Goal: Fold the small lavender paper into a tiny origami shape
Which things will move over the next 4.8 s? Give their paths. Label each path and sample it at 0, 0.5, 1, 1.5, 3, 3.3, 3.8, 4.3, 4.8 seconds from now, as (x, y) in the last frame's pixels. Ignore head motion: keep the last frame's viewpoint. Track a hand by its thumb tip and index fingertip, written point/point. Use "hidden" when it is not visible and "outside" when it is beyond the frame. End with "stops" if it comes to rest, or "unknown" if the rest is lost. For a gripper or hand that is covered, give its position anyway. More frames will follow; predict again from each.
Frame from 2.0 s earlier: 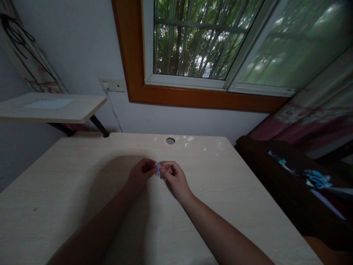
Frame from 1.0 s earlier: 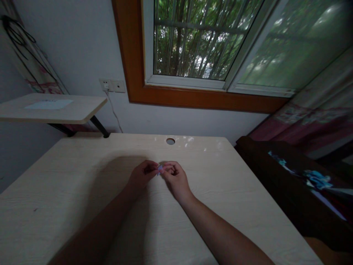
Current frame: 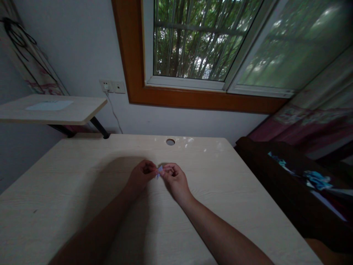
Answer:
left hand: (158, 172)/(154, 168) (158, 171)/(157, 172) (157, 170)/(156, 173) (161, 175)/(160, 177) (161, 176)/(159, 180) stops
right hand: (161, 172)/(164, 168) (163, 170)/(165, 165) (161, 171)/(161, 172) (163, 171)/(163, 173) (162, 171)/(161, 175) (162, 170)/(161, 174) (161, 171)/(159, 176) stops

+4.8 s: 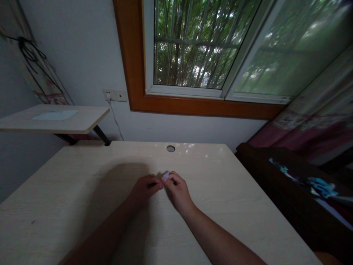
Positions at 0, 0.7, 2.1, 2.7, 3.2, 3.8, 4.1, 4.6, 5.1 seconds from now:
left hand: (163, 185)/(162, 190) (162, 183)/(161, 187) (160, 181)/(159, 186) (159, 179)/(158, 179) (159, 179)/(157, 179) (159, 180)/(160, 176) (159, 179)/(160, 176) (157, 178)/(159, 177) (157, 178)/(158, 179)
right hand: (163, 179)/(163, 185) (163, 178)/(162, 181) stops

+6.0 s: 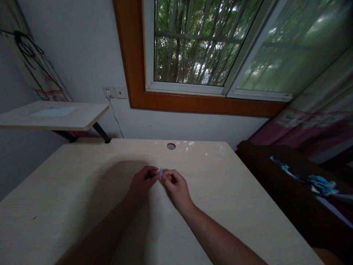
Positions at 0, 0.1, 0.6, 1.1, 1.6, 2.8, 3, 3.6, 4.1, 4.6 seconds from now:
left hand: (158, 176)/(158, 172) (159, 177)/(159, 172) (159, 175)/(159, 175) (160, 177)/(160, 177) (156, 173)/(157, 173) (159, 176)/(157, 179) stops

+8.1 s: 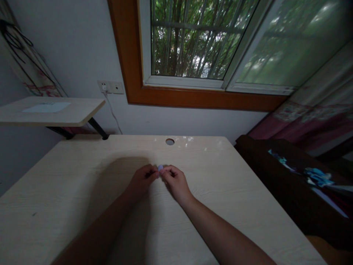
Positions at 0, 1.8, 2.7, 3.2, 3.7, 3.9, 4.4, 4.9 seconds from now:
left hand: (159, 174)/(157, 177) (159, 174)/(158, 178) (158, 173)/(156, 178) (158, 171)/(158, 178) (157, 171)/(157, 168) (157, 172)/(158, 169) (158, 173)/(156, 167) (157, 172)/(154, 166)

